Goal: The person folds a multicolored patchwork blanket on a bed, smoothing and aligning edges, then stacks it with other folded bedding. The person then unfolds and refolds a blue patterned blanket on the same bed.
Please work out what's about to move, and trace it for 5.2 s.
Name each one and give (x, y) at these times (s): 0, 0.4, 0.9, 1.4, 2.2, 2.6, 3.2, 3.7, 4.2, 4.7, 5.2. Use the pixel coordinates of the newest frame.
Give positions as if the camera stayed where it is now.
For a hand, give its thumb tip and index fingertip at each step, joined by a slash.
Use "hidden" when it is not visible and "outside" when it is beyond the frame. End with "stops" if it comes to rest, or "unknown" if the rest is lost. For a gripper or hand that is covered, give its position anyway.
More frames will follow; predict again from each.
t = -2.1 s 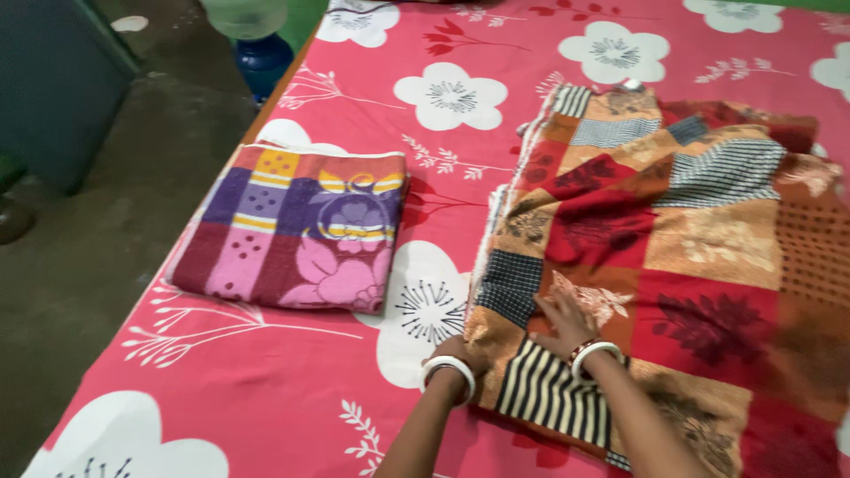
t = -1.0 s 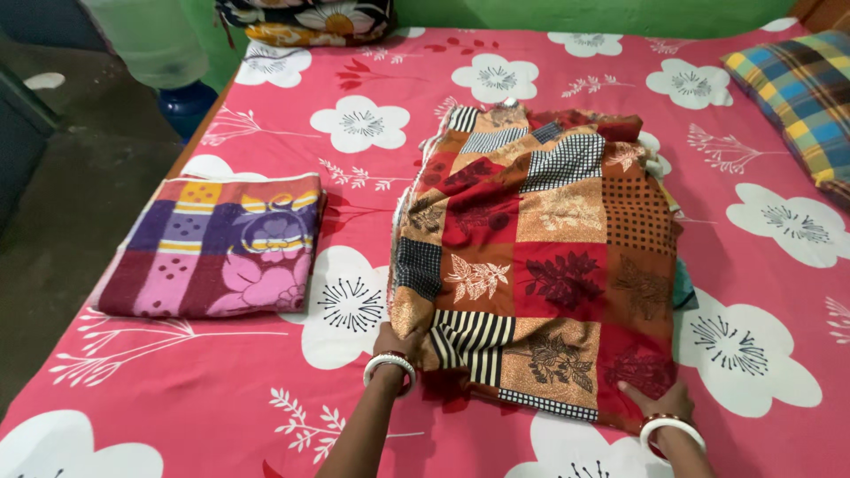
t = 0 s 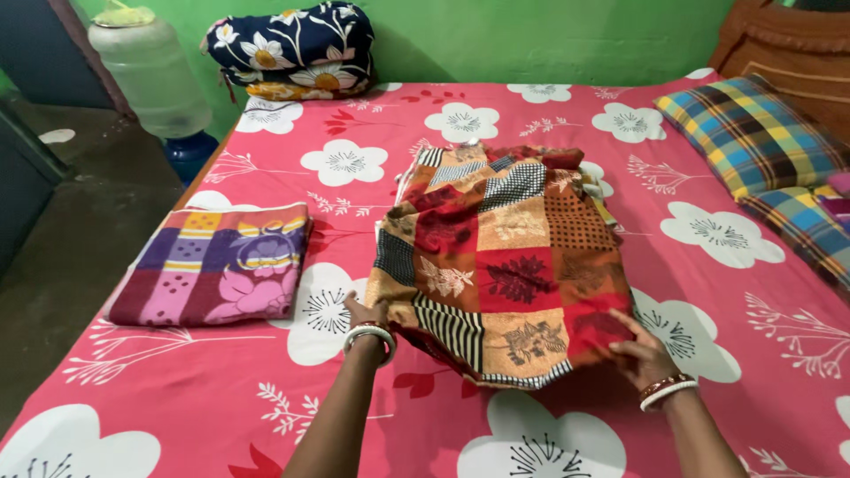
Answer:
red and orange patchwork blanket: (502, 252) (500, 253) (496, 252) (496, 250) (499, 250) (509, 252) (565, 80) (565, 138) (603, 76) (547, 87) (553, 90)
left hand: (385, 302)/(356, 293) (380, 291)/(368, 278) (371, 291)/(362, 279) (367, 291)/(362, 282) (359, 295)/(353, 286) (397, 317)/(384, 324) outside outside outside outside outside
right hand: (611, 346)/(612, 314) (577, 343)/(609, 301) (581, 345)/(604, 286) (595, 313)/(604, 313) (657, 317)/(669, 291) (671, 323)/(658, 319) outside outside outside outside outside

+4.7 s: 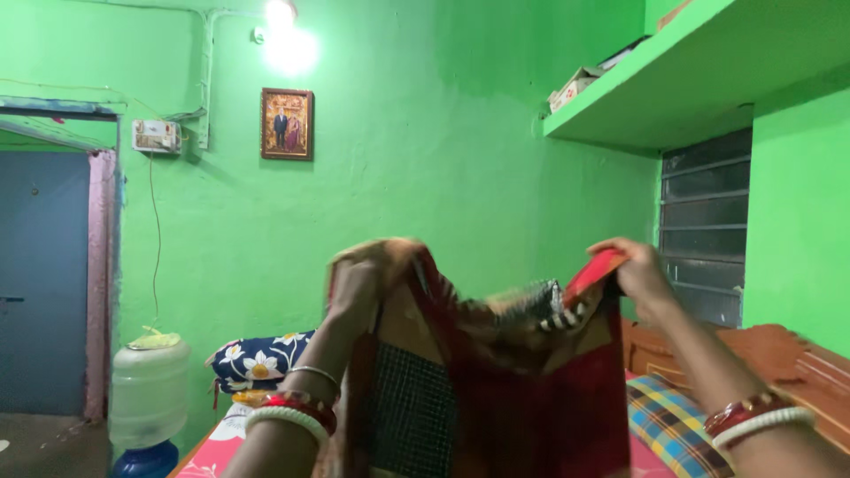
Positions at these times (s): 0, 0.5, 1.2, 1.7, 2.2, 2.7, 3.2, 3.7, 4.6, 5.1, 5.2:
red and orange patchwork blanket: (485, 392) (489, 392) (459, 376) (435, 395) (415, 348) (416, 470) outside outside outside outside outside
left hand: (348, 243)/(360, 245) (361, 246)/(372, 238) (307, 245)/(320, 251) (292, 313)/(302, 322) (293, 225)/(303, 226) (245, 426)/(246, 423) outside outside (321, 431)/(332, 436) outside outside
right hand: (624, 266)/(595, 254) (623, 263)/(601, 263) (616, 256)/(594, 251) (553, 308)/(546, 305) (566, 245)/(563, 230) (558, 427)/(546, 419) outside outside (430, 434)/(442, 410) outside outside

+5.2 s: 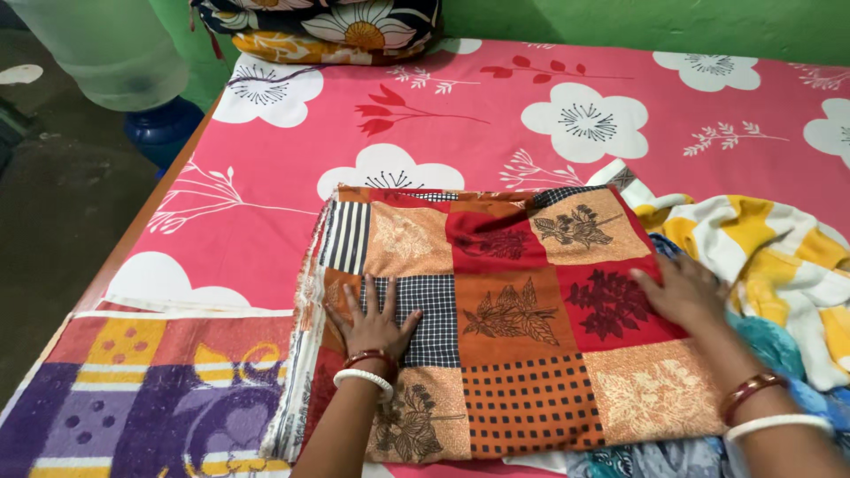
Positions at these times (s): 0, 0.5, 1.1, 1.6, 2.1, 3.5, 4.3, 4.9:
red and orange patchwork blanket: (498, 323) (506, 302) (499, 310) (529, 437) (507, 392) (507, 379) stops
left hand: (423, 308)/(394, 274) (467, 463)/(456, 361) (398, 386)/(415, 356) outside/(407, 447) (427, 360)/(398, 318) (427, 333)/(384, 293) stops
right hand: (633, 271)/(656, 250) (609, 351)/(623, 297) (630, 385)/(604, 346) outside/(635, 449) (514, 371)/(514, 327) (521, 275)/(530, 233) (521, 352)/(511, 303) (472, 358)/(479, 310)

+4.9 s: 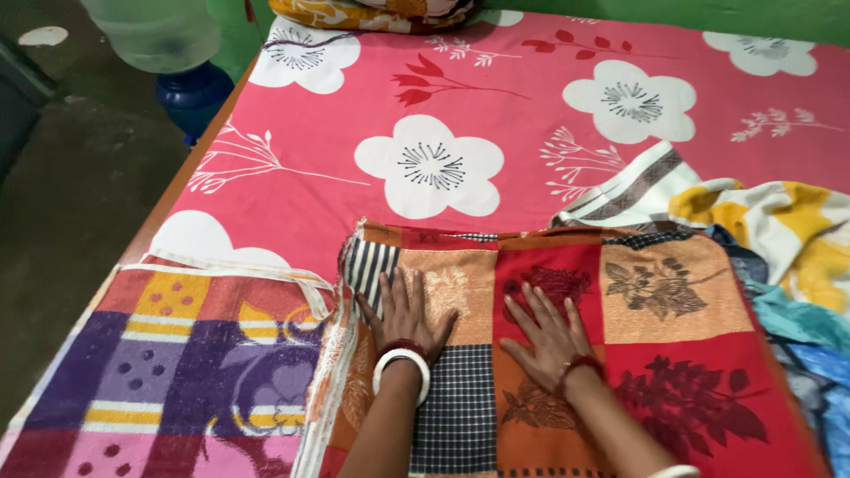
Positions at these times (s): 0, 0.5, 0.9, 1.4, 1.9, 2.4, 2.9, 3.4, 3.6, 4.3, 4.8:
red and orange patchwork blanket: (538, 365) (538, 362) (537, 362) (545, 363) (538, 356) (526, 346) (517, 361) (525, 381) (529, 391) (535, 408) (532, 399)
left hand: (455, 313)/(414, 272) (405, 276)/(375, 246) (496, 318)/(473, 278) (501, 327)/(475, 286) (564, 291)/(536, 242) (561, 298)/(521, 250) (476, 263)/(447, 233) (547, 367)/(515, 320) (553, 403)/(521, 351) (570, 464)/(528, 397) (541, 434)/(509, 386)
right hand: (501, 344)/(509, 297) (504, 326)/(519, 287) (504, 322)/(517, 284) (603, 285)/(610, 251) (637, 239)/(641, 228) (605, 219)/(618, 200) (611, 252)/(626, 219) (674, 339)/(716, 285) (695, 367)/(748, 325) outside/(719, 429) outside/(716, 423)

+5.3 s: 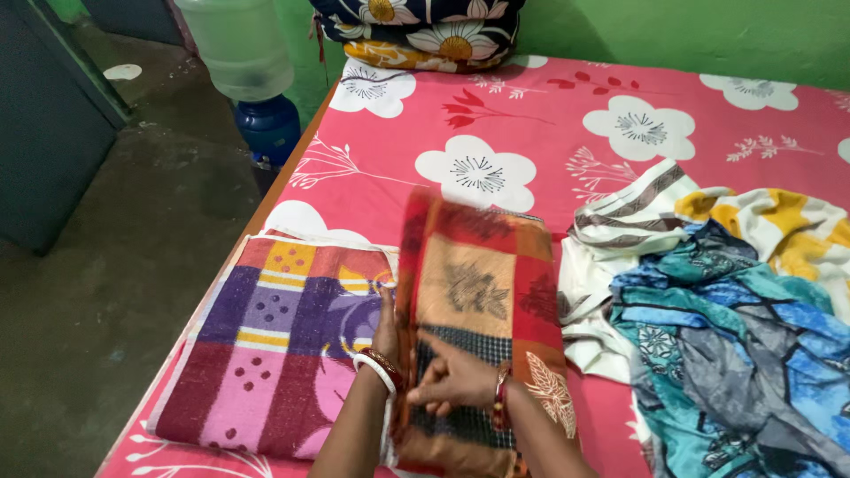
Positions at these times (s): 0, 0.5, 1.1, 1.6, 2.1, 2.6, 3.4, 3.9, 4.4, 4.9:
red and orange patchwork blanket: (481, 335) (473, 341) (480, 346) (481, 340) (505, 364) (564, 202) (526, 347) (544, 333) (608, 175) (449, 355)
left hand: (380, 289)/(417, 289) (450, 323)/(395, 272) (440, 316)/(404, 307) (441, 314)/(431, 313) (445, 301)/(453, 315) (461, 288)/(468, 273) (463, 356)/(457, 346) (470, 323)/(461, 312) (389, 286)/(418, 276) (273, 326)/(265, 331)
right hand: (419, 390)/(426, 330) (511, 318)/(540, 281) (540, 310)/(561, 294) (531, 319)/(545, 320) (592, 306)/(571, 303) (666, 278)/(651, 256) (610, 356)/(598, 322) (623, 319)/(603, 303) (568, 212)/(556, 194) (459, 345)/(455, 317)

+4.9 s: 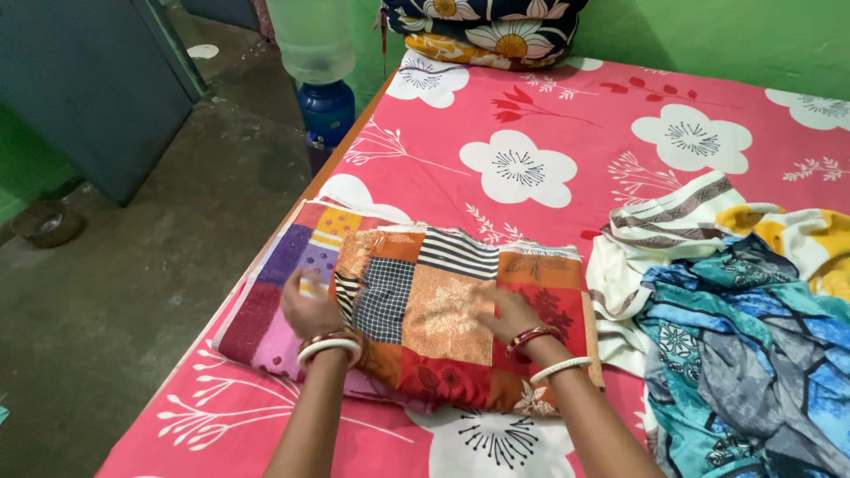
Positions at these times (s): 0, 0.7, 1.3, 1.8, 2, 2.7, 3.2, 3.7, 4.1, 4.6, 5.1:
red and orange patchwork blanket: (458, 319) (450, 314) (449, 309) (421, 282) (391, 299) (393, 304) (403, 307) (401, 305) (397, 296) (367, 267) (371, 294)
left hand: (307, 267)/(300, 273) (460, 320)/(445, 286) (453, 319)/(437, 291) (333, 256)/(377, 266) (347, 288)/(348, 276) (339, 299)/(326, 256) (387, 294)/(369, 262) (390, 296)/(369, 263) (346, 265)/(331, 251) (373, 268)/(362, 234) (386, 286)/(374, 252)
right hand: (469, 312)/(470, 288) (555, 341)/(599, 316) (565, 355)/(568, 365) (382, 320)/(400, 274) (352, 342)/(353, 314) (433, 231)/(451, 202) (431, 254)/(450, 230) (434, 277)/(475, 245) (424, 285)/(419, 288) (418, 275)/(422, 264) (407, 323)/(430, 303)

